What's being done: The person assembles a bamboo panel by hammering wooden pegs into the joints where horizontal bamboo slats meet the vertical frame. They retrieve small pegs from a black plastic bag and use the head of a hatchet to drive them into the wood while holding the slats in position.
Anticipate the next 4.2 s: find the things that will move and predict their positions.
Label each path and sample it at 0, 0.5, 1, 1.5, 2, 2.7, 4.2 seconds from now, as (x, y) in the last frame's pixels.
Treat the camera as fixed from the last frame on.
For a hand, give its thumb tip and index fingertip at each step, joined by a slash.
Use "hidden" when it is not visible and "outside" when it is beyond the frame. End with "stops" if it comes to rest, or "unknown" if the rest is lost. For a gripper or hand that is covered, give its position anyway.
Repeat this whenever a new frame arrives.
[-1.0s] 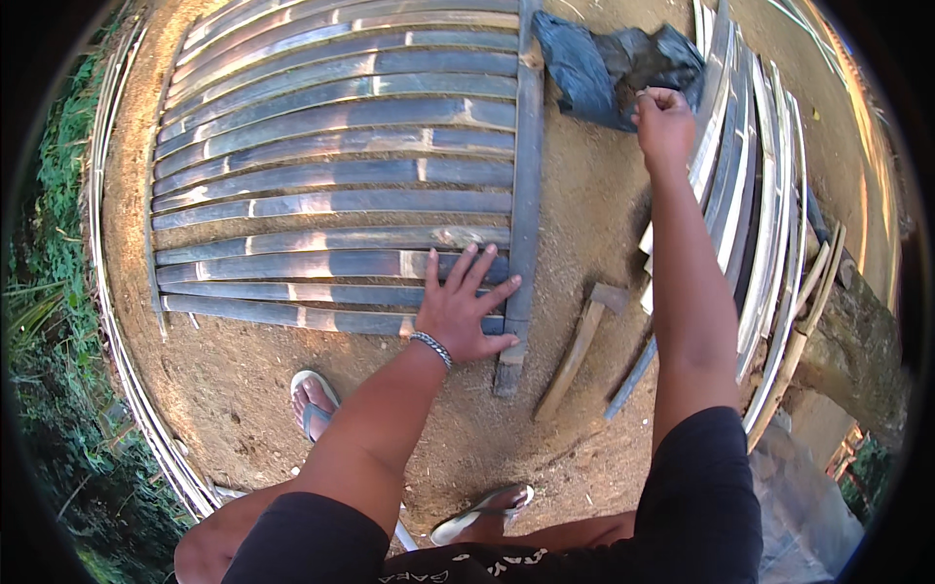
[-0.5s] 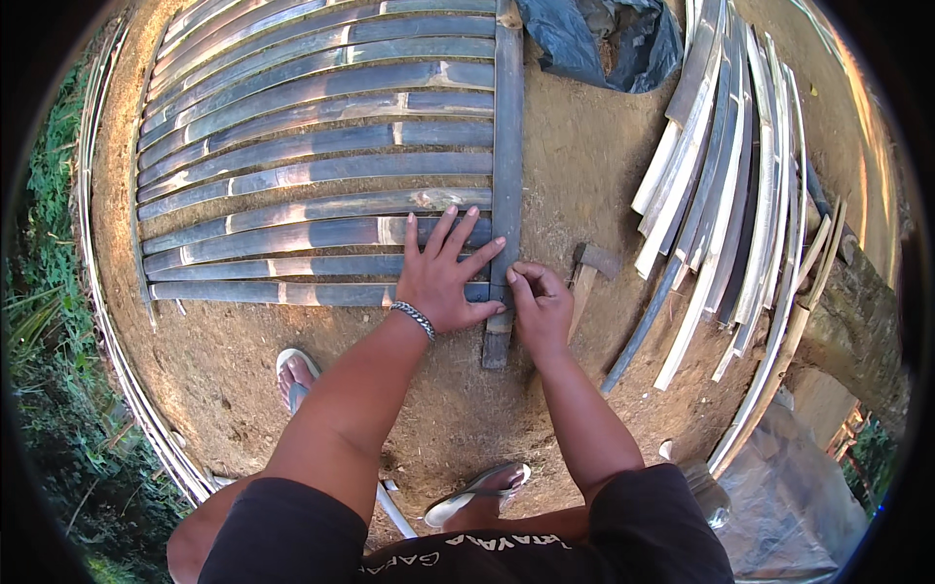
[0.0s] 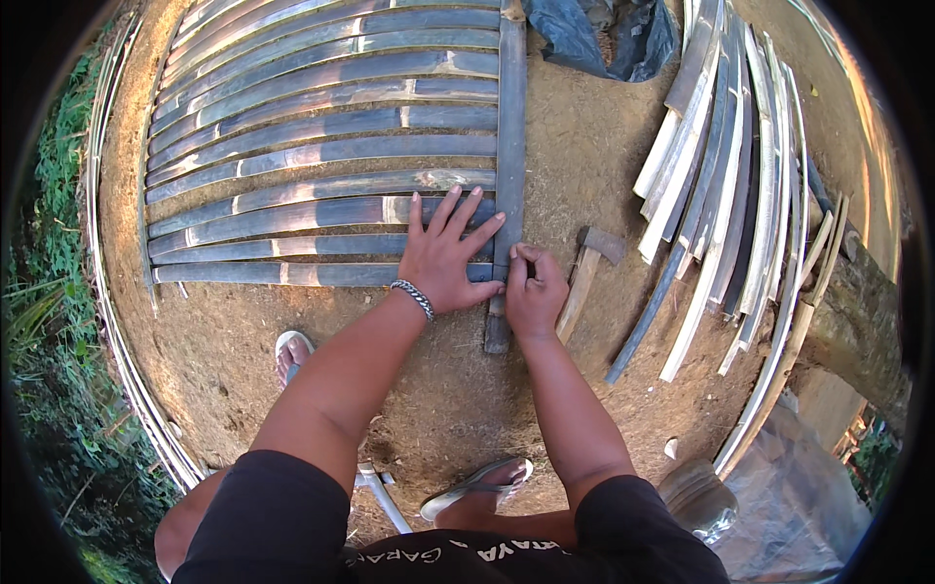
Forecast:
hatchet with wooden handle: (584, 273) (584, 273) (584, 273) (584, 273) (584, 273) (581, 290) (554, 294)
left hand: (495, 287)/(502, 217) (494, 274)/(496, 222) (500, 260)/(505, 240) (504, 255)/(505, 246) (506, 253)/(505, 248) (506, 252)/(502, 250) (502, 255)/(504, 230)
right hand: (516, 252)/(519, 251) (514, 249)/(516, 250) (512, 254)/(515, 252) (516, 254)/(518, 251) (517, 257)/(522, 249) (553, 317)/(568, 306) (539, 338)/(554, 306)

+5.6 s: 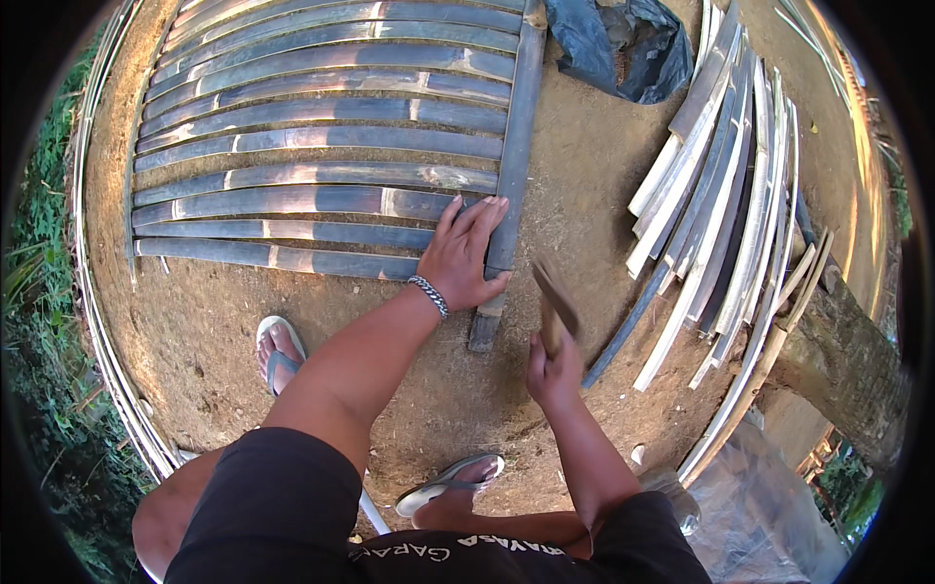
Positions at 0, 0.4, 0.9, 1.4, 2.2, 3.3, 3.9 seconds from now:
hatchet with wooden handle: (552, 310) (569, 342) (537, 280) (566, 348) (554, 320) (543, 301) (550, 300)
left hand: (503, 273)/(501, 197) (504, 272)/(502, 195) (504, 275)/(502, 198) (489, 269)/(501, 195) (483, 263)/(499, 196) (473, 257)/(483, 193) (376, 252)/(322, 226)

